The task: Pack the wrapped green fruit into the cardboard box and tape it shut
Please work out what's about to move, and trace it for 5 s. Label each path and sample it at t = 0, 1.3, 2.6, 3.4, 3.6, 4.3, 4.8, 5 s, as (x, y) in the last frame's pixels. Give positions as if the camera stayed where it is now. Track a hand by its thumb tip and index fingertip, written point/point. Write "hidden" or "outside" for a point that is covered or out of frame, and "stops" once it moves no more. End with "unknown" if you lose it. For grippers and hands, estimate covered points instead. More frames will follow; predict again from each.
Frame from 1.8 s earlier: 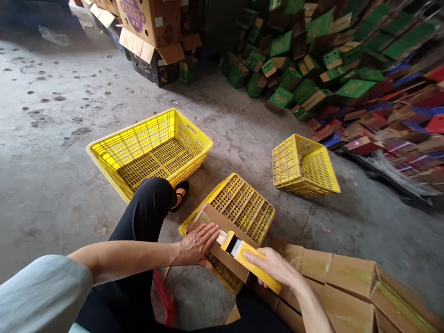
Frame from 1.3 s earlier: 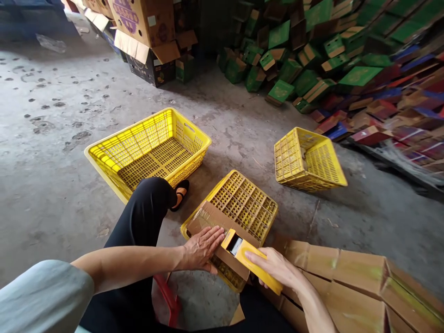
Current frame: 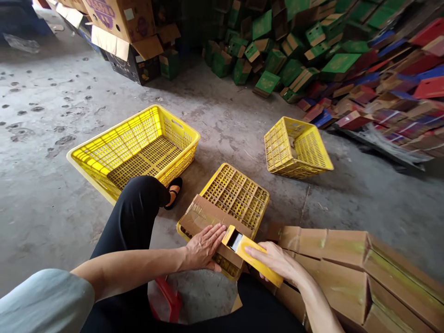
yellow tape dispenser: (252, 253) (254, 253) (255, 258) (261, 265) (263, 268) (268, 273) (267, 274) (268, 277)
small brown cardboard box: (214, 230) (216, 223) (220, 222) stops
left hand: (222, 276)/(226, 232) (218, 252)/(231, 230) (223, 265)/(236, 233) (224, 274)/(237, 237) (223, 274)/(238, 238) (227, 277)/(239, 239) (230, 281)/(242, 244) (229, 282)/(241, 243)
right hand: (244, 247)/(252, 258) (248, 246)/(254, 259) (252, 251)/(254, 265) (257, 258)/(259, 270) (259, 259)/(262, 273) (264, 265)/(266, 278) (266, 266)/(264, 278) (268, 268)/(264, 280)

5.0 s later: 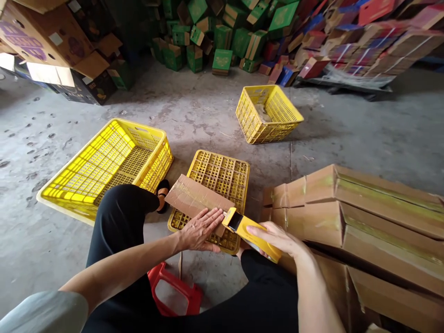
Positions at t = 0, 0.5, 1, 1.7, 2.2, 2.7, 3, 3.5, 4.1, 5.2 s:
yellow tape dispenser: (251, 234) (252, 234) (254, 236) (259, 240) (261, 241) (264, 244) (265, 245) (268, 245) (260, 251) (259, 265)
small brown cardboard box: (199, 203) (198, 204) (199, 204) (199, 204) (199, 204) (200, 204) (197, 204) (196, 203) (189, 207) (192, 218)
left hand: (220, 253)/(224, 215) (225, 254)/(227, 214) (225, 255)/(228, 216) (226, 261)/(231, 219) (227, 261)/(234, 223) (228, 258)/(236, 222) (227, 248)/(239, 215) (229, 244)/(235, 216) (212, 249)/(222, 216) (179, 191)/(176, 183)
right hand: (246, 226)/(251, 238) (247, 225)/(252, 238) (249, 228)/(255, 241) (254, 232)/(260, 244) (257, 234)/(262, 244) (260, 236)/(264, 247) (260, 238)/(264, 247) (263, 240)/(266, 249) (253, 245)/(258, 254) (253, 258)/(256, 268)

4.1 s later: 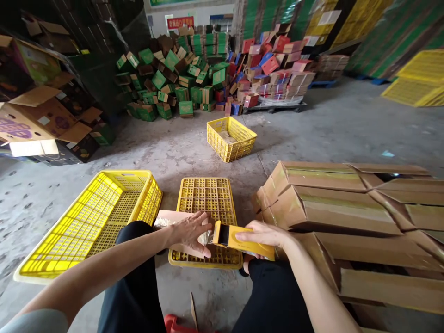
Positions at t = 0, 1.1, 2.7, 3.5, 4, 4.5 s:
yellow tape dispenser: (243, 240) (250, 256) (224, 244) (214, 229) (219, 242) (215, 234)
small brown cardboard box: (182, 228) (188, 241) (204, 242) (186, 237) (182, 239) (179, 238)
left hand: (210, 259)/(212, 227) (170, 217)/(166, 211) (166, 210)/(179, 217) (176, 259)/(189, 234) (187, 273)/(192, 236) (172, 268)/(183, 237)
right hand: (235, 235)/(245, 245) (242, 250)/(251, 262) (209, 233)/(230, 249) (196, 215)/(215, 230) (203, 224)/(221, 238) (202, 223)/(218, 230)

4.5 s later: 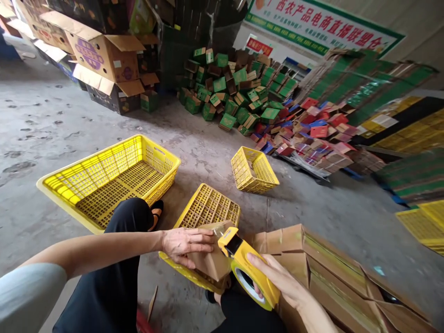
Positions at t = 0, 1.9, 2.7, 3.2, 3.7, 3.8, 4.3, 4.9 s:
yellow tape dispenser: (250, 268) (251, 257) (257, 263) (256, 264) (259, 268) (259, 268) (258, 267) (261, 270)
left hand: (196, 271)/(215, 250) (187, 274)/(204, 241) (187, 271)/(205, 243) (193, 280)/(212, 246) (193, 279)/(212, 247) (193, 279)/(212, 248) (202, 291)/(220, 249) (205, 292)/(222, 249)
right hand: (245, 253)/(248, 263) (247, 250)/(249, 258) (251, 255)/(252, 261) (252, 259)/(253, 264) (254, 261)/(255, 268) (254, 261)/(256, 269) (251, 260)/(256, 266) (257, 262)/(260, 270)

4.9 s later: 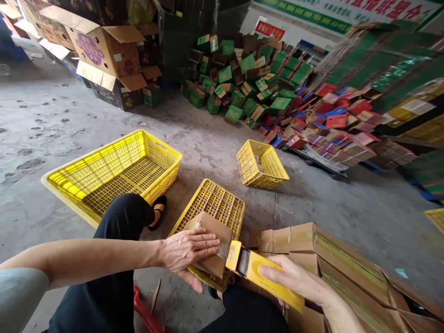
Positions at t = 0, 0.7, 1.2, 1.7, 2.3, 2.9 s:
yellow tape dispenser: (264, 274) (267, 279) (266, 280) (273, 287) (276, 291) (263, 289)
small brown cardboard box: (207, 244) (210, 244) (211, 244) (212, 246) (212, 245) (215, 250)
left hand: (200, 294)/(220, 248) (209, 302)/(230, 253) (213, 309)/(234, 256) (216, 310)/(235, 259) (213, 314)/(236, 262) (216, 296)/(232, 249)
right hand: (258, 265)/(263, 273) (263, 272)/(265, 276) (262, 272)/(264, 279) (271, 278)/(268, 279) (276, 284)/(269, 284) (267, 287)/(259, 286)

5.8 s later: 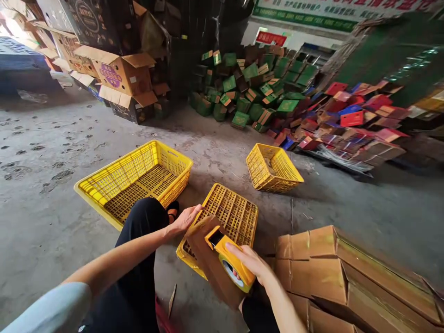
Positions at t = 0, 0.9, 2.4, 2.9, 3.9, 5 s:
yellow tape dispenser: (230, 258) (227, 275) (247, 292) (251, 299) (263, 309) (237, 269)
small brown cardboard box: (212, 262) (221, 275) (229, 282) (230, 281) (233, 283) (213, 257)
left hand: (204, 209)/(207, 214) (197, 287)/(210, 250) (202, 297)/(218, 260) (202, 291)/(220, 261) (202, 295)/(226, 263) (190, 280)/(204, 239)
right hand: (225, 242)/(230, 258) (222, 263)/(228, 282) (239, 279)/(246, 296) (242, 283)/(250, 301) (255, 295)/(263, 311) (229, 261)/(236, 274)

